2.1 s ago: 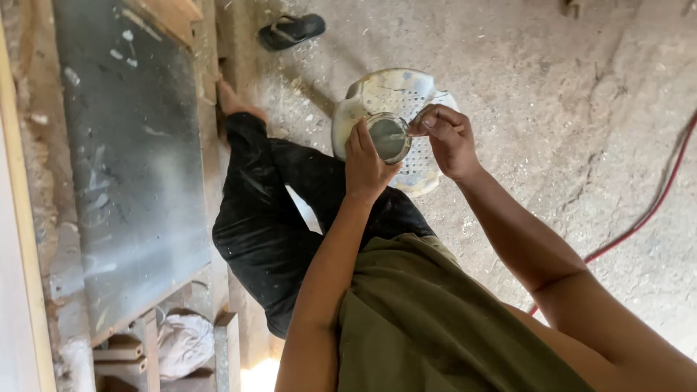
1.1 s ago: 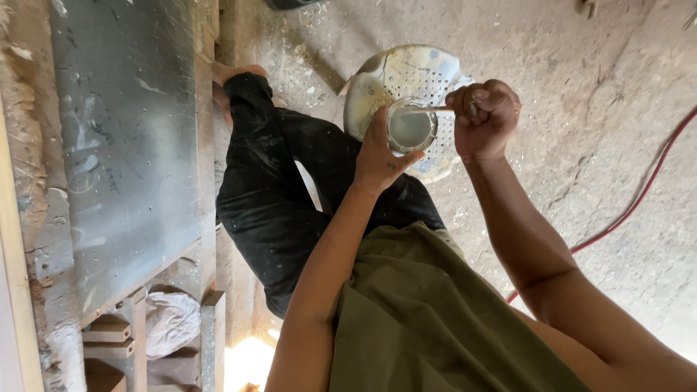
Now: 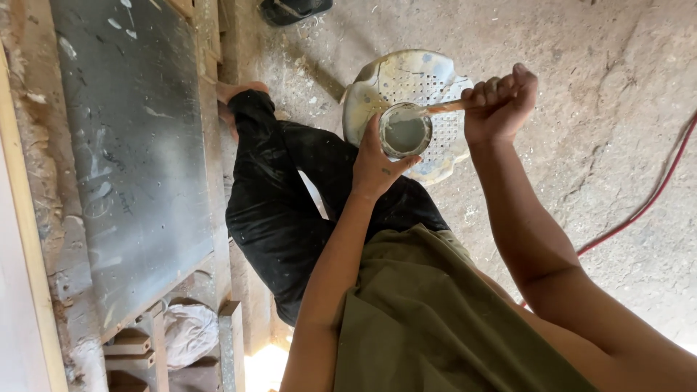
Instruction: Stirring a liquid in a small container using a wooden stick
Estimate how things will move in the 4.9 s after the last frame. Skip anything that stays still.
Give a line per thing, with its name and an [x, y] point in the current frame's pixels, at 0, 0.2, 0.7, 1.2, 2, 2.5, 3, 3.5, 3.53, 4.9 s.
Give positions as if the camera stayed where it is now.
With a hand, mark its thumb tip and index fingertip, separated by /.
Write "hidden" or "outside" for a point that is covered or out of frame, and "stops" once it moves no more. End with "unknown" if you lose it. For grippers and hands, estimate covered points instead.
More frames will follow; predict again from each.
wooden stirring stick: [449, 107] [446, 102] [428, 101] [414, 134] [410, 126] [418, 117] [408, 137] [432, 125] [431, 126] [429, 145]
left hand: [419, 157]/[379, 113] [417, 157]/[378, 114] [418, 159]/[378, 113] [419, 162]/[377, 114] [422, 162]/[379, 115] [422, 163]/[379, 114] [422, 161]/[380, 114] [422, 160]/[380, 112] [421, 159]/[380, 112] [430, 166]/[382, 106]
right hand: [515, 68]/[508, 100] [524, 56]/[510, 96] [492, 50]/[489, 81] [434, 92]/[457, 107] [406, 86]/[415, 114] [440, 89]/[432, 118] [395, 133]/[414, 153] [418, 117]/[433, 138] [418, 115]/[432, 136] [426, 148]/[417, 140]

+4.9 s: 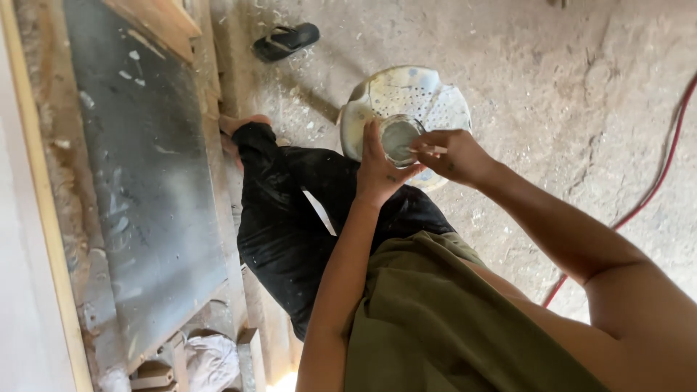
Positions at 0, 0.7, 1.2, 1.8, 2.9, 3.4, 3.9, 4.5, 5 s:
wooden stirring stick: [423, 149] [417, 131] [431, 127] [425, 143] [423, 160] [428, 138] [436, 142] [446, 146] [430, 145]
left hand: [427, 169]/[373, 119] [411, 163]/[375, 122] [406, 164]/[374, 122] [407, 162]/[373, 121] [408, 164]/[375, 120] [407, 165]/[372, 119] [407, 164]/[372, 119] [418, 165]/[370, 116] [403, 171]/[382, 108]
right hand: [420, 152]/[410, 146] [415, 135]/[404, 131] [421, 134]/[410, 129] [419, 146]/[410, 149] [419, 159]/[410, 162] [421, 147]/[418, 134] [434, 142]/[436, 141] [449, 143]/[445, 141] [432, 146]/[428, 144]

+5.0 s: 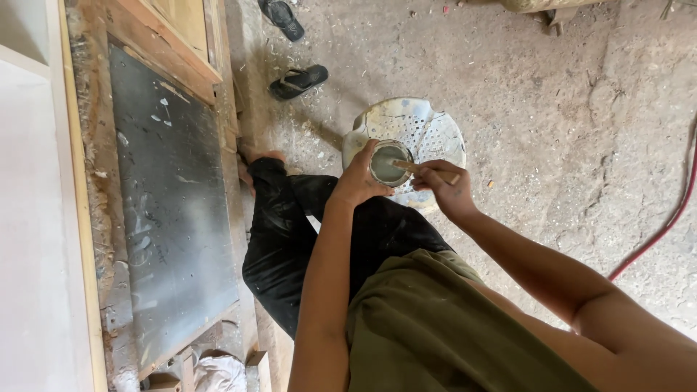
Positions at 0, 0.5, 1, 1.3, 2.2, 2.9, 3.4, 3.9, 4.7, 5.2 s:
wooden stirring stick: [417, 169] [414, 170] [421, 176] [416, 170] [427, 170] [423, 173] [423, 167] [429, 158] [413, 162] [417, 145]
left hand: [398, 193]/[377, 138] [398, 194]/[380, 135] [405, 188]/[372, 139] [405, 188]/[375, 140] [403, 189]/[375, 138] [407, 188]/[376, 139] [403, 196]/[384, 139] [416, 185]/[370, 144] [407, 187]/[370, 143] [402, 187]/[372, 141]
right hand: [418, 170]/[415, 168] [410, 167]/[408, 165] [419, 192]/[419, 177] [411, 175]/[411, 167] [423, 177]/[422, 170] [415, 176]/[414, 169] [424, 171]/[421, 164] [437, 149]/[431, 149] [416, 159]/[407, 158] [415, 132]/[408, 137]

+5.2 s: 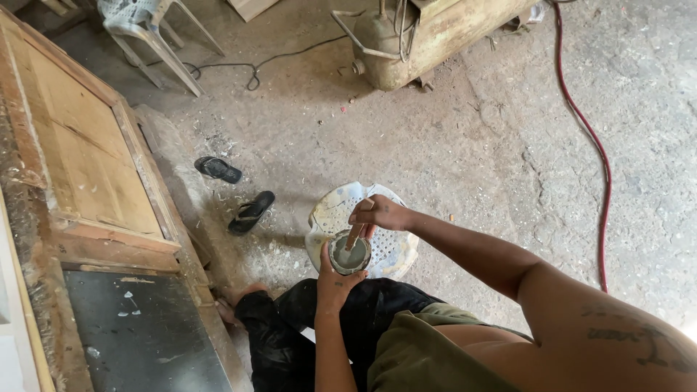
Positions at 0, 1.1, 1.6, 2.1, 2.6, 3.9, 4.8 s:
wooden stirring stick: [357, 228] [346, 236] [348, 236] [348, 237] [353, 240] [374, 238] [383, 251]
left hand: [366, 266]/[324, 239] [368, 268]/[325, 239] [370, 268]/[326, 237] [373, 270]/[330, 237] [369, 268]/[327, 238] [374, 267]/[329, 247] [381, 262]/[326, 248]
right hand: [349, 219]/[347, 225] [333, 230]/[344, 243] [332, 230]/[349, 246] [336, 233]/[351, 242] [348, 242]/[348, 242] [359, 239]/[365, 239] [415, 262]/[397, 244]

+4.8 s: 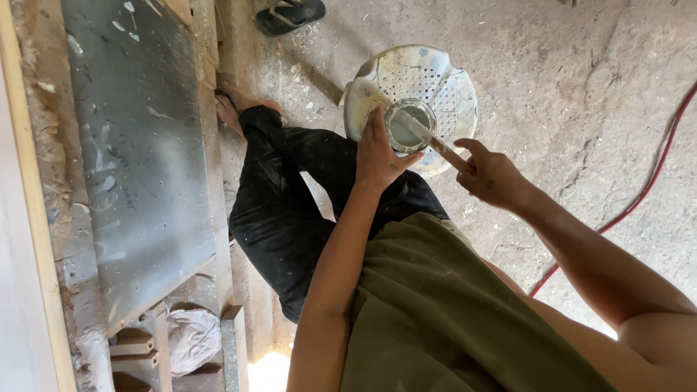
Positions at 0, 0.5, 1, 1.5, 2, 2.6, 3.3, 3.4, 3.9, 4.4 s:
small round can of gray liquid: [409, 126] [410, 125] [410, 125] [408, 125] [407, 123] [404, 120] [404, 118] [405, 119] [398, 121] [397, 119]
wooden stirring stick: [438, 146] [437, 134] [437, 136] [438, 133] [438, 129] [434, 121] [434, 113] [436, 117] [405, 94] [403, 93]
left hand: [422, 155]/[379, 105] [429, 155]/[386, 103] [423, 159]/[386, 105] [423, 156]/[386, 104] [419, 154]/[381, 104] [421, 146]/[375, 103] [418, 150]/[376, 99] [419, 151]/[378, 101] [409, 147]/[373, 104] [414, 141]/[376, 99]
right hand: [463, 176]/[456, 148] [458, 160]/[452, 147] [462, 157]/[454, 144] [466, 149]/[454, 136] [466, 149]/[452, 131] [475, 135]/[453, 120] [462, 131]/[451, 113] [463, 134]/[448, 119] [398, 91]/[405, 101] [405, 100]/[397, 103]

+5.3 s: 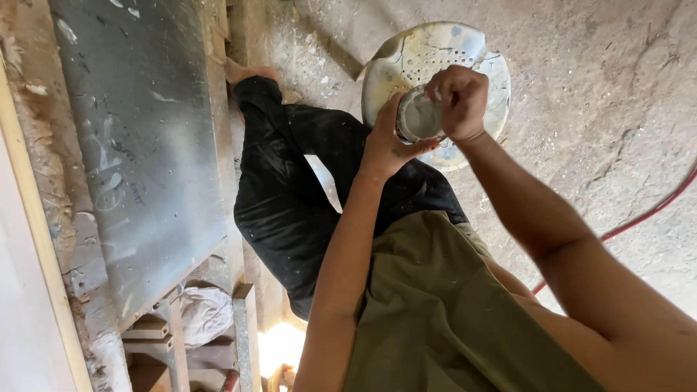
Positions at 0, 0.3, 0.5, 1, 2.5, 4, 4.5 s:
wooden stirring stick: [435, 96] [448, 115] [431, 96] [445, 107] [447, 109] [447, 123] [470, 112]
right hand: [445, 75]/[442, 108] [465, 90]/[464, 121] [460, 82]/[454, 102] [491, 96]/[474, 118] [449, 97]/[452, 118] [440, 123]/[438, 129] [458, 102]/[453, 118]

